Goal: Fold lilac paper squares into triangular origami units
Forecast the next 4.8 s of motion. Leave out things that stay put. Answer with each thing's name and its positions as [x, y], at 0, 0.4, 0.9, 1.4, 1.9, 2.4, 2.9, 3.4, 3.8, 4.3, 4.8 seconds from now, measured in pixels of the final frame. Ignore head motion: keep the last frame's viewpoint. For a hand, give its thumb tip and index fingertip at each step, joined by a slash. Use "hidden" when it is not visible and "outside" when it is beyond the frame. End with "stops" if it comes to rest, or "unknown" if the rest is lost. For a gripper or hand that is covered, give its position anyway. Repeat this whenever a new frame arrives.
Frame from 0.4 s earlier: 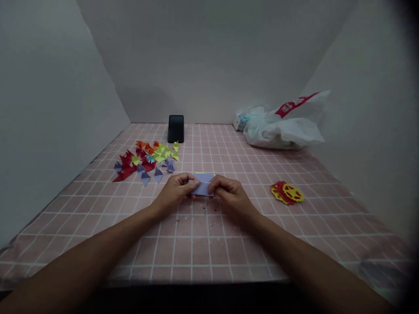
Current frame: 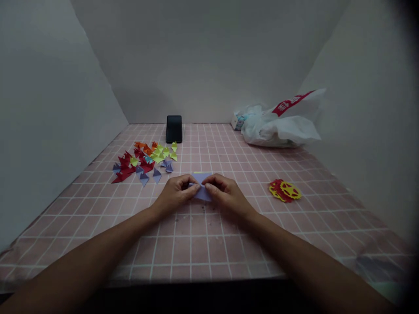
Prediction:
lilac origami paper: [203, 193] [204, 192] [200, 187] [203, 185] [203, 188] [203, 190] [205, 189] [203, 187] [204, 189] [204, 185] [204, 184]
right hand: [206, 186]/[204, 189] [205, 186]/[210, 192] [204, 188]/[208, 193] [205, 184]/[210, 190] [204, 186]/[208, 190] [206, 185]/[209, 190] [208, 184]/[214, 191] [207, 186]/[214, 192] [206, 185]/[209, 191] [210, 181]/[213, 186] [209, 182]/[213, 187]

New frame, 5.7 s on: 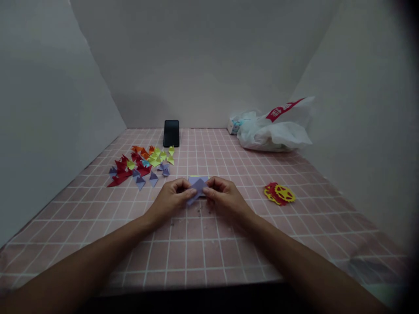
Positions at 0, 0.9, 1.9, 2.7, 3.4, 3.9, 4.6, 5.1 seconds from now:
lilac origami paper: [198, 190] [199, 194] [194, 198] [194, 198] [192, 200] [190, 189] [195, 199] [195, 200]
left hand: [197, 191]/[191, 195] [199, 194]/[192, 196] [194, 190]/[193, 188] [192, 190]/[193, 189] [195, 189]/[195, 188] [191, 184]/[185, 180] [194, 192]/[195, 188] [197, 193]/[194, 187]
right hand: [200, 190]/[204, 192] [203, 188]/[208, 192] [205, 193]/[202, 191] [204, 194]/[202, 195] [205, 198]/[201, 201] [210, 190]/[207, 190] [200, 191]/[205, 201] [199, 192]/[205, 202]

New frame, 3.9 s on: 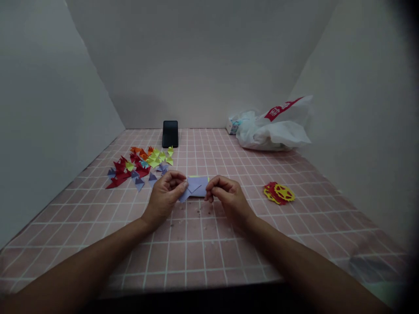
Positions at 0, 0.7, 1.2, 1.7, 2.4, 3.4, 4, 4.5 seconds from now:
lilac origami paper: [189, 189] [195, 199] [195, 201] [196, 200] [200, 194] [198, 200] stops
left hand: [190, 184]/[184, 181] [193, 193]/[194, 188] [196, 194]/[194, 187] [197, 193]/[193, 203] [196, 194]/[193, 200] [195, 195]/[193, 192] [195, 192]/[192, 188] [194, 190]/[193, 185]
right hand: [209, 190]/[206, 190] [200, 192]/[205, 201] [199, 192]/[205, 202] [198, 192]/[207, 201] [207, 181]/[202, 193] [202, 195]/[200, 193] [204, 196]/[203, 198] [205, 197]/[201, 201]

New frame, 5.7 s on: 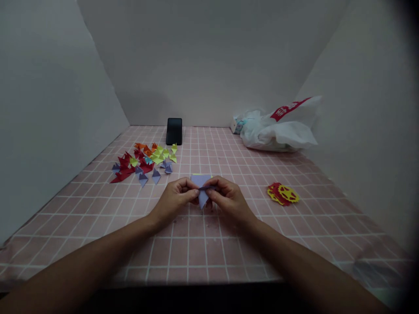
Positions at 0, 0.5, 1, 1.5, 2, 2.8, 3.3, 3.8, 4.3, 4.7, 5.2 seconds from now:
left hand: [201, 192]/[197, 193] [200, 191]/[197, 188] [200, 190]/[197, 184] [198, 187]/[197, 182] [196, 185]/[192, 182] [196, 187]/[195, 186] [195, 182]/[197, 180] [199, 186]/[197, 193] [198, 186]/[199, 196] [200, 191]/[202, 193] [199, 191]/[198, 198]
right hand: [205, 192]/[204, 189] [206, 193]/[203, 192] [208, 196]/[206, 198] [209, 196]/[206, 199] [206, 197]/[203, 200] [205, 188]/[209, 201] [206, 188]/[209, 199] [204, 188]/[209, 200] [204, 191]/[209, 199] [204, 189]/[210, 200] [202, 194]/[209, 203]

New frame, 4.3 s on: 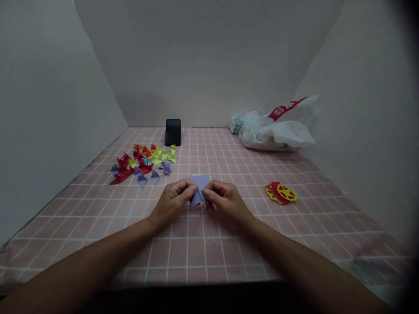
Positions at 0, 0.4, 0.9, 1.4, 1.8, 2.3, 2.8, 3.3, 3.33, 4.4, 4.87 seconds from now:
left hand: [197, 187]/[198, 196] [198, 192]/[200, 194] [197, 192]/[197, 198] [198, 190]/[196, 197] [198, 188]/[196, 196] [197, 186]/[195, 193] [193, 182]/[191, 189] [199, 187]/[193, 193] [199, 187]/[193, 194] [199, 185]/[191, 194] [201, 187]/[195, 196]
right hand: [202, 191]/[207, 199] [202, 190]/[208, 200] [201, 194]/[207, 203] [200, 193]/[207, 203] [202, 190]/[207, 200] [204, 186]/[209, 198] [206, 183]/[205, 190] [201, 188]/[204, 194] [200, 188]/[205, 194] [199, 190]/[204, 197] [200, 192]/[202, 197]

